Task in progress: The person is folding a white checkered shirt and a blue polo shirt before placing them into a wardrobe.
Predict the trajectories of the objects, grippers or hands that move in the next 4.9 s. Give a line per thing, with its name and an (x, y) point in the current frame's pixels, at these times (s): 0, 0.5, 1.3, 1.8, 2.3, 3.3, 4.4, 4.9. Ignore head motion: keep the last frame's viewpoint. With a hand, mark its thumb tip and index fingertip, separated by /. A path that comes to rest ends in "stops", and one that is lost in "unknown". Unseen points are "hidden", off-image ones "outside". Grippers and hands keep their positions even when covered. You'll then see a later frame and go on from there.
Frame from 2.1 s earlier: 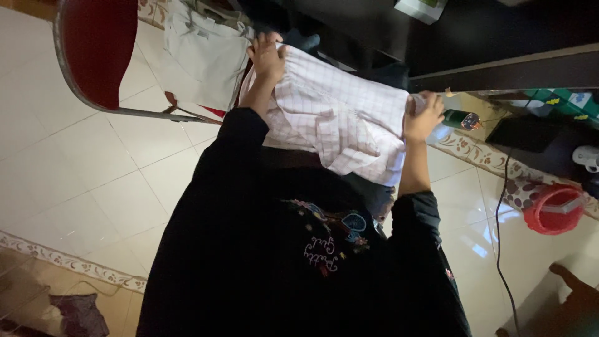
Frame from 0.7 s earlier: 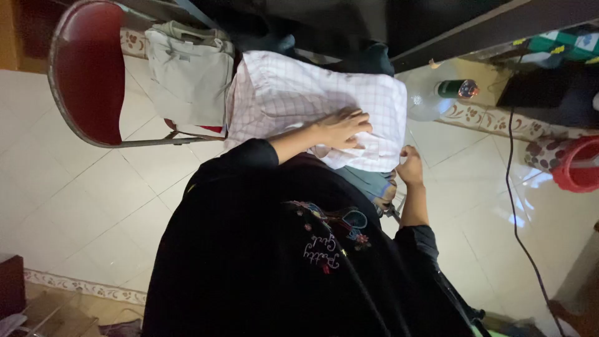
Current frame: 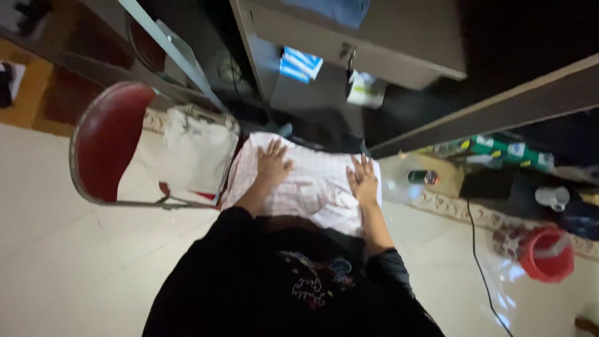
left hand: (293, 162)/(287, 145) (283, 153)/(268, 133) (286, 154)/(281, 137) (275, 142)/(270, 139) (289, 164)/(290, 149) (301, 194)/(301, 188) (277, 173)/(280, 156) (277, 144)/(270, 129)
right hand: (347, 170)/(353, 155) (375, 172)/(372, 178) (354, 167)/(365, 155) (364, 165)/(367, 158) (328, 186)/(328, 182) (321, 206)/(302, 195) (305, 202)/(310, 193) (370, 172)/(376, 156)

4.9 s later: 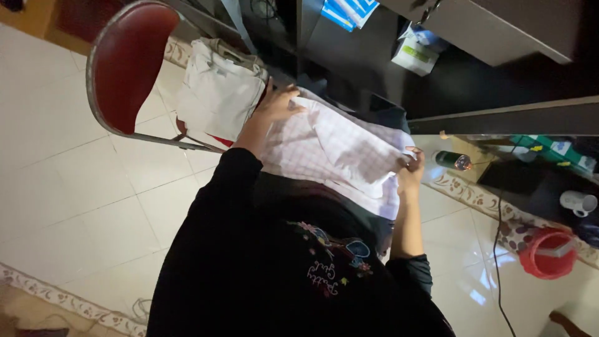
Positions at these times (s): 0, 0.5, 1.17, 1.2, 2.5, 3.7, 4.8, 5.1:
white checkered shirt: (335, 152) (334, 146) (333, 142) (333, 142) (336, 136) (332, 138) (328, 133) (326, 135)
left hand: (305, 111)/(300, 92) (302, 96)/(297, 90) (299, 91)/(298, 83) (300, 91)/(300, 82) (310, 91)/(307, 75) (315, 93)/(314, 69) (372, 165)/(376, 141) (314, 129)/(311, 105)
right hand: (397, 160)/(409, 145) (408, 142)/(422, 136) (412, 136)/(429, 133) (413, 137)/(429, 134) (412, 143)/(423, 134) (401, 136)/(419, 124) (383, 161)/(392, 147) (390, 143)/(402, 130)

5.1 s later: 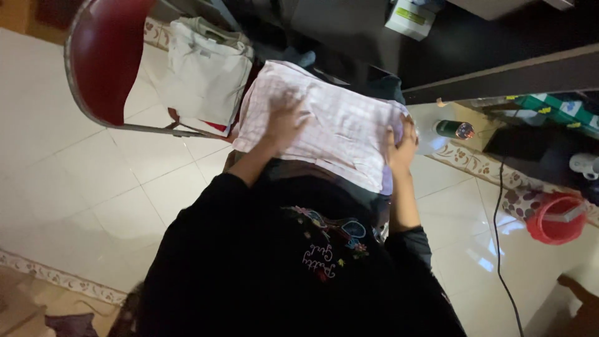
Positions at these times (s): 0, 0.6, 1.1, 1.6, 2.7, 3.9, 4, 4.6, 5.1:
white checkered shirt: (323, 124) (317, 121) (317, 124) (316, 120) (321, 140) (316, 151) (317, 149) (313, 147) (311, 146)
left hand: (311, 117)/(305, 92) (275, 112)/(266, 95) (301, 101)/(297, 79) (264, 132)/(259, 129) (257, 150)/(261, 141) (248, 165)/(253, 152) (261, 156)/(266, 140) (307, 143)/(309, 123) (323, 145)/(322, 122)
right hand: (391, 128)/(404, 113) (312, 80)/(313, 72) (314, 88)/(315, 76) (277, 120)/(284, 119) (274, 162)/(273, 150) (266, 175)/(265, 170) (277, 165)/(271, 157) (358, 147)/(368, 131) (355, 144)/(365, 127)

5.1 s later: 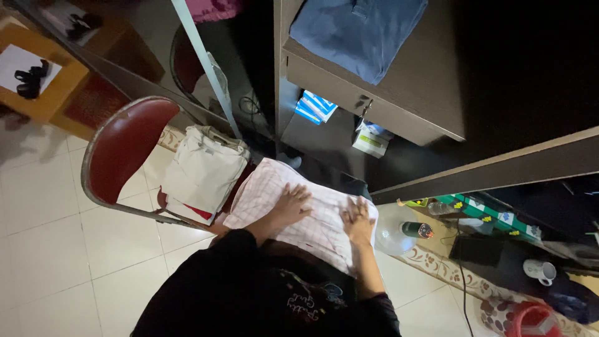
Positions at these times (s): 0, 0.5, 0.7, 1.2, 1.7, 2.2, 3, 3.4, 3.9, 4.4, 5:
white checkered shirt: (301, 212) (304, 210) (303, 204) (298, 199) (295, 199) (275, 189) (306, 193) (308, 194) (315, 194) (312, 193) (306, 200)
left hand: (312, 210)/(311, 192) (276, 193)/(265, 173) (263, 199)/(244, 186) (253, 213)/(239, 204) (249, 202)/(247, 195) (207, 197)/(205, 194) (351, 218)/(357, 207) (362, 215)/(363, 214) (367, 220)/(367, 220) (361, 214)/(363, 204) (317, 171)/(313, 169)
right hand: (340, 210)/(348, 196) (346, 189)/(354, 176) (312, 176)/(316, 163) (295, 172)/(304, 161) (294, 163)/(297, 158) (255, 153)/(260, 143) (382, 216)/(383, 204) (378, 220)/(379, 214) (396, 233)/(397, 229) (392, 221)/(395, 214) (369, 181)/(375, 180)

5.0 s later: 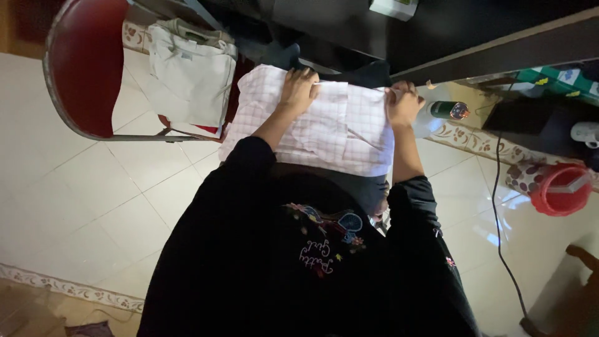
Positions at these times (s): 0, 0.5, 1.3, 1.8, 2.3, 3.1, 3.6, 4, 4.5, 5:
left hand: (320, 85)/(315, 83) (348, 123)/(351, 94) (357, 151)/(359, 147) (355, 152)/(366, 144) (356, 154)/(363, 150) (383, 162)/(389, 145) (382, 95)/(396, 114) (369, 96)/(378, 101) (347, 74)/(358, 106) (340, 91)/(343, 93)
right hand: (386, 89)/(394, 86) (356, 106)/(363, 85) (371, 154)/(379, 148) (383, 156)/(386, 147) (393, 158)/(392, 158) (394, 145)/(389, 137) (381, 157)/(389, 143) (378, 165)/(374, 152) (392, 152)/(390, 147) (370, 143)/(382, 124)

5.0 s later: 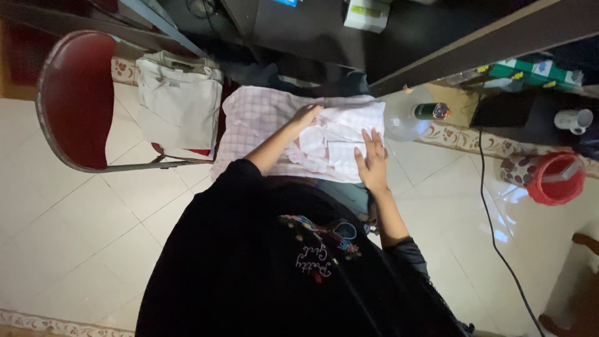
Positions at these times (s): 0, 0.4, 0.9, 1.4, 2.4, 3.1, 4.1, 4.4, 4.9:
white checkered shirt: (299, 133) (297, 135) (294, 134) (292, 135) (291, 133) (289, 134) (293, 143) (280, 152) (282, 132)
left hand: (323, 106)/(327, 108) (325, 119)/(323, 112) (332, 99)/(329, 99) (331, 104)/(325, 104) (323, 169)/(329, 154) (329, 152)/(324, 147) (322, 116)/(318, 110) (340, 144)/(344, 127) (336, 128)/(329, 104)
right hand: (356, 151)/(364, 132) (381, 132)/(384, 119) (370, 93)/(372, 96) (364, 113)/(369, 102) (364, 173)/(364, 162) (377, 168)/(376, 165) (364, 113)/(372, 105) (333, 141)/(343, 128) (349, 112)/(355, 101)

